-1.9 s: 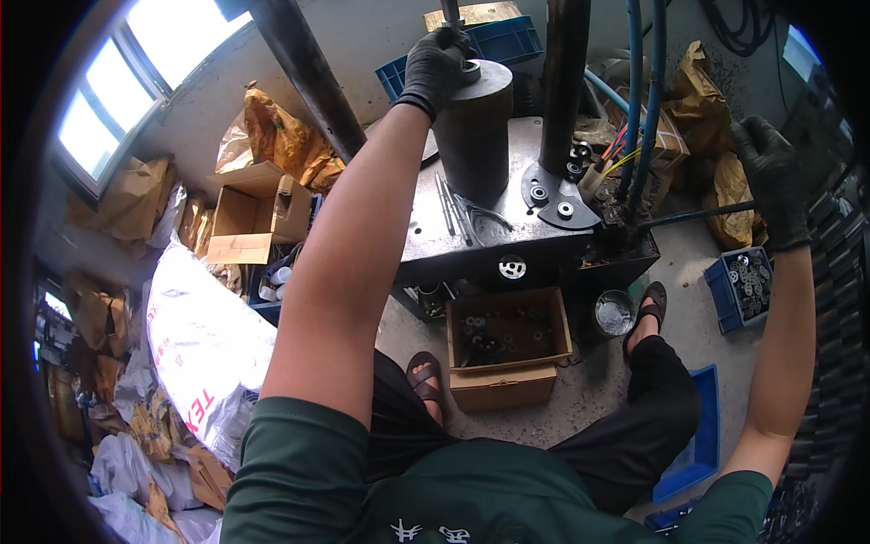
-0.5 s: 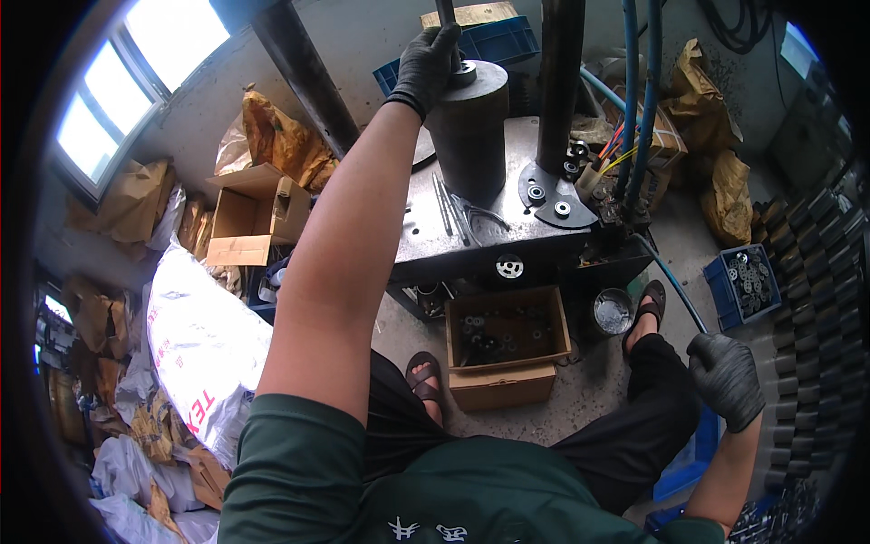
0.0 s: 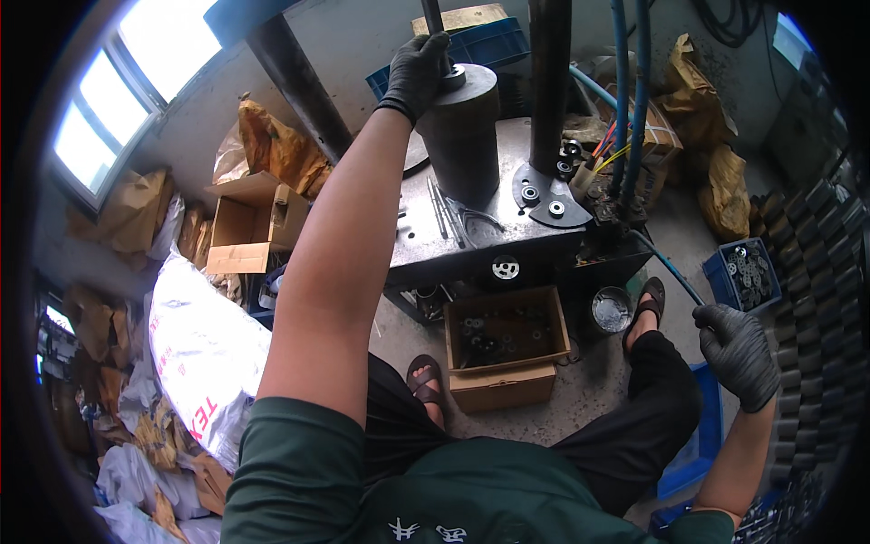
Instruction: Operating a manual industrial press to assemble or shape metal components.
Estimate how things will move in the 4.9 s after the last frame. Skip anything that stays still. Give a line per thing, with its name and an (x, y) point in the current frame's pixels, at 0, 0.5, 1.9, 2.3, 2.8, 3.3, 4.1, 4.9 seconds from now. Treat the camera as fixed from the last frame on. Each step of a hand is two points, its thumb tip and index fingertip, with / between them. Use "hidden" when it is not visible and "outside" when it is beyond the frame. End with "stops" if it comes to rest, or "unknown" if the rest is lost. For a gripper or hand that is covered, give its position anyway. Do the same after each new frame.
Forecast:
long lever with ball knob: (670, 271) (672, 271) (653, 162) (667, 200) (703, 263) stops
dark steel sleeve tube: (432, 16) (432, 14) (394, 7) (386, 146) (509, 245) (505, 226) stops
steel shaft with rotor and bearing: (450, 73) (450, 74) (427, 75) (468, 171) (515, 306) (532, 287) (415, 228) (363, 192)
left hand: (445, 36)/(450, 47) (447, 37)/(451, 47) (413, 46)/(421, 42) (441, 167)/(457, 144) (515, 270)/(526, 278) (528, 256)/(533, 257) (403, 213)/(408, 209) (345, 203)/(349, 202)
right hand: (705, 333)/(701, 315) (704, 335)/(699, 317) (692, 85)/(695, 84) (711, 133)/(710, 129) (578, 306)/(566, 291) (562, 344)/(557, 329) (553, 353)/(551, 333) (551, 354)/(551, 341)

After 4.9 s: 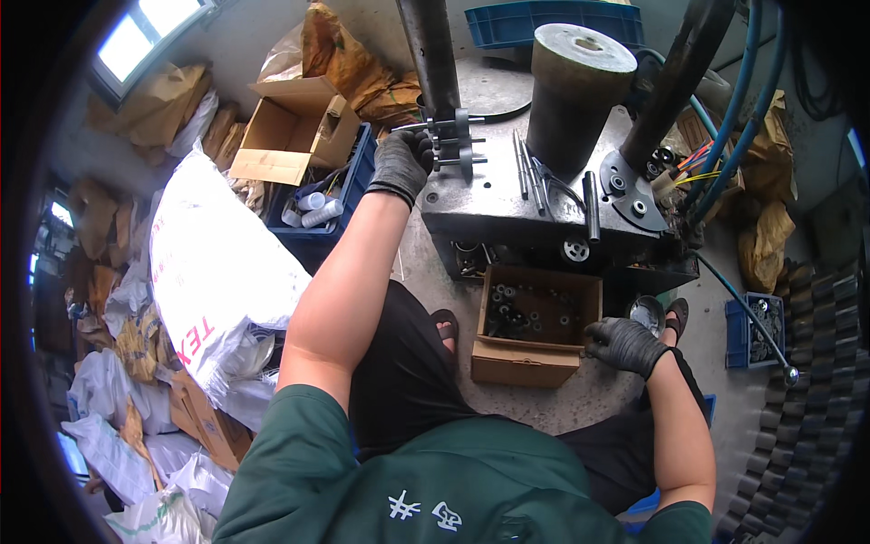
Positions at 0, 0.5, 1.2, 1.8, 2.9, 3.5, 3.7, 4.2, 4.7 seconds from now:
stepped steel shaft: (533, 177) (533, 177) (533, 177) (533, 177) (543, 160) (617, 283) stops
small ball bearing: (639, 207) (639, 207) (639, 207) (636, 208) (635, 210) (632, 242) (639, 246) (640, 257) (639, 257)
left hand: (415, 130)/(420, 130) (407, 131)/(409, 132) (458, 125)/(463, 125) (526, 206)/(516, 193) (553, 189)/(560, 189) (605, 319)/(612, 304) (602, 320)/(607, 311) (602, 321)/(607, 311) (606, 316)/(605, 309)
right hand: (591, 348)/(591, 334) (591, 349)/(590, 334) (591, 341)/(592, 328) (627, 244)/(635, 207) (634, 234)/(631, 212) (637, 251)/(637, 235) (642, 258)/(643, 240) (650, 255)/(638, 248) (648, 252)/(630, 245)

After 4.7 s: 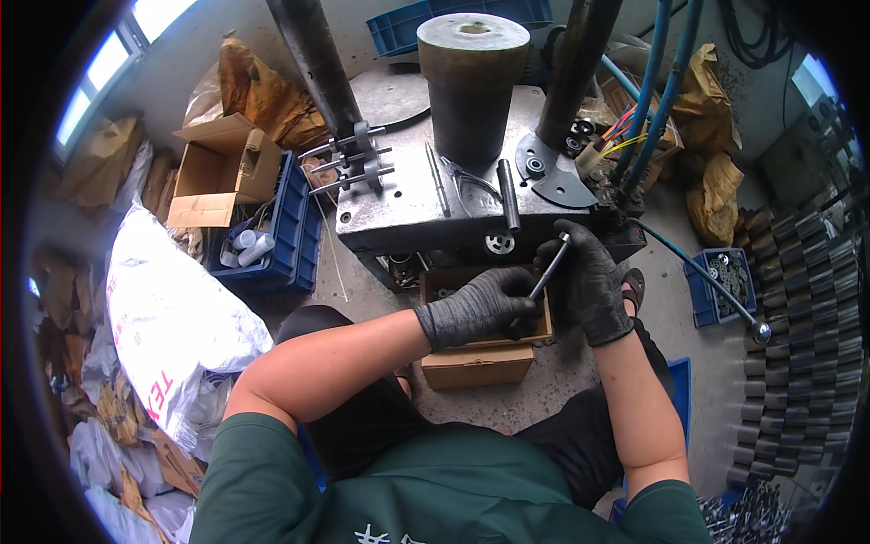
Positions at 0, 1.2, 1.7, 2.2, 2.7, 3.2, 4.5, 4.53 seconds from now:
long lever with ball knob: (696, 267) (696, 267) (696, 267) (696, 267) (696, 267) (696, 267) (664, 210) (664, 212)
dark steel sleeve tube: (508, 194) (508, 194) (508, 194) (528, 194) (528, 195) (525, 187) outside outside
stepped steel shaft: (548, 271) (454, 129) (504, 191) (539, 256) (538, 252) (531, 236) (435, 18) (433, 10)
small ball bearing: (565, 238) (452, 136) (498, 189) (538, 265) (535, 258) (526, 227) hidden hidden
thick round metal rotor: hidden hidden hidden outside (481, 28) stops
left hand: (539, 306)/(539, 298) (471, 175)/(477, 168) (519, 232)/(522, 218) (552, 303)/(557, 297) (552, 292)/(557, 288) (538, 257)/(543, 253) (456, 35)/outside (449, 11)/outside
right hand: (574, 231)/(556, 227) (509, 237)/(510, 240) (579, 305)/(583, 289) (516, 6)/outside (492, 33)/(496, 22) (586, 72)/(579, 59) (765, 177)/(793, 169) (765, 179)/(794, 172)

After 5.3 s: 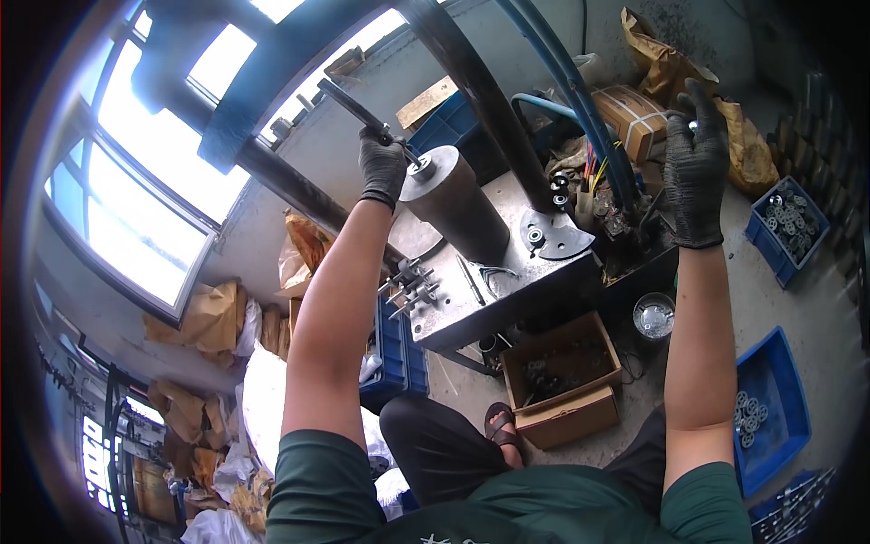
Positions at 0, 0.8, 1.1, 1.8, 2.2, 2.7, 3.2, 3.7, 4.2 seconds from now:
long lever with ball knob: (655, 207) (686, 221) (689, 224) (671, 239) (685, 261) (689, 276) (692, 274) (693, 276) (691, 269)
dark steel sleeve tube: (348, 103) (348, 109) (358, 95) (369, 89) (374, 85) (383, 89) (392, 92) (401, 103) (412, 119)
stepped steel shaft: (396, 144) (397, 144) (401, 139) (403, 134) (406, 132) (406, 129) (407, 126) (409, 129) (418, 136)
small ball bearing: (386, 133) (385, 133) (390, 127) (395, 125) (399, 122) (400, 120) (401, 118) (404, 122) (411, 129)
left hand: (395, 142)/(383, 130) (403, 141)/(384, 130) (408, 137)/(389, 128) (414, 135)/(394, 124) (416, 135)/(396, 124) (418, 135)/(419, 138) (417, 131)/(414, 133) (419, 135)/(417, 135) (438, 155)/(424, 141)
right hand: (681, 117)/(688, 83) (682, 162)/(681, 152) (686, 175)/(685, 160) (690, 278)/(682, 257) (710, 325)/(705, 309) (709, 350)/(715, 346) (705, 346)/(715, 347) (707, 344)/(718, 346) (709, 331)/(712, 326)

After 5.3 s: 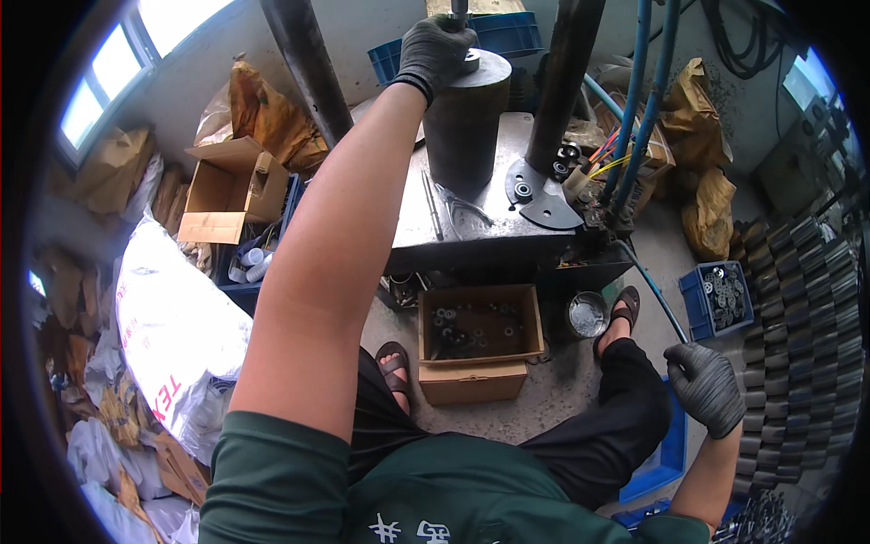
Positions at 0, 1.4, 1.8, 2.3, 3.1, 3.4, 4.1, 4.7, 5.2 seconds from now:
long lever with ball knob: (655, 292) (657, 286) (657, 285) (671, 273) (680, 205) (676, 277) stops
dark steel sleeve tube: (459, 7) (461, 11) (461, 12) (475, 19) (504, 34) (508, 150) (496, 214) stops
stepped steel shaft: (459, 27) (463, 41) (463, 43) (462, 43) (503, 175) (518, 245) (522, 282) (506, 256) (498, 256)
thick round metal rotor: (469, 61) (469, 61) (469, 61) (469, 61) (509, 210) (519, 266) (528, 298) (532, 271) (512, 278)
left hand: (477, 41)/(464, 29) (472, 20)/(476, 17) (483, 36)/(479, 15) (474, 56)/(469, 25) (495, 58)/(491, 42) (518, 219)/(530, 235) (516, 249)/(526, 263) (525, 276)/(523, 250) (514, 281)/(516, 254)
right hand: (675, 370)/(673, 356) (688, 353)/(682, 335) (687, 351)/(680, 336) (721, 290)/(719, 271) (713, 115)/(717, 93) (711, 260)/(718, 232) (557, 287)/(555, 274) (550, 284)/(528, 256) (526, 286)/(508, 291)

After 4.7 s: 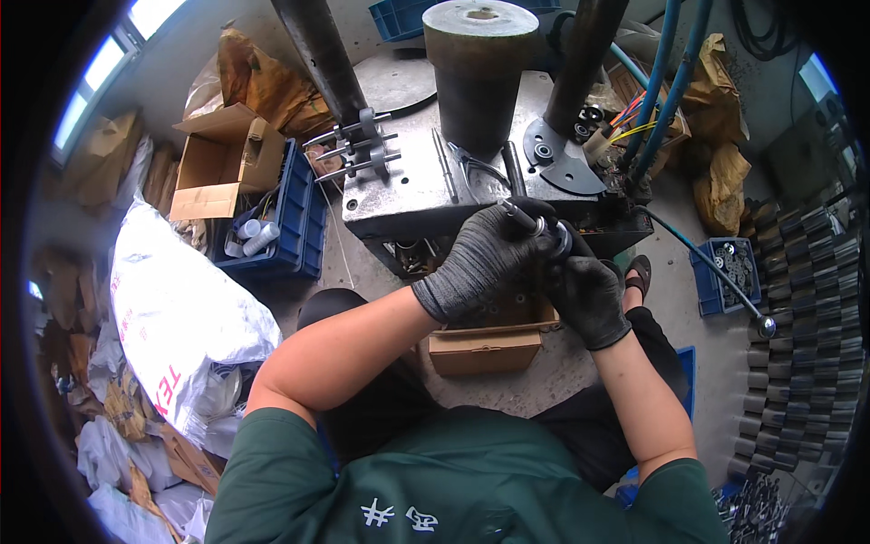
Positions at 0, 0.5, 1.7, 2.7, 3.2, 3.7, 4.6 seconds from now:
stepped steel shaft: (530, 223) (524, 223) (349, 151) stops
small ball bearing: (538, 226) (529, 230) (344, 151) (344, 158) stops
thick round metal rotor: (557, 239) (538, 247) (373, 145) stops
left hand: (553, 245)/(549, 217) (543, 252)/(543, 221) (345, 159)/(352, 158) (459, 202)/(452, 191) (461, 203)/(458, 189) (457, 203)/(451, 192) (455, 194)/(449, 176)
right hand: (578, 254)/(553, 223) (548, 255)/(528, 259) (547, 276)/(540, 264) (469, 301)/(462, 283) (504, 305)/(500, 296) (516, 308)/(514, 300) (545, 297)/(542, 288)

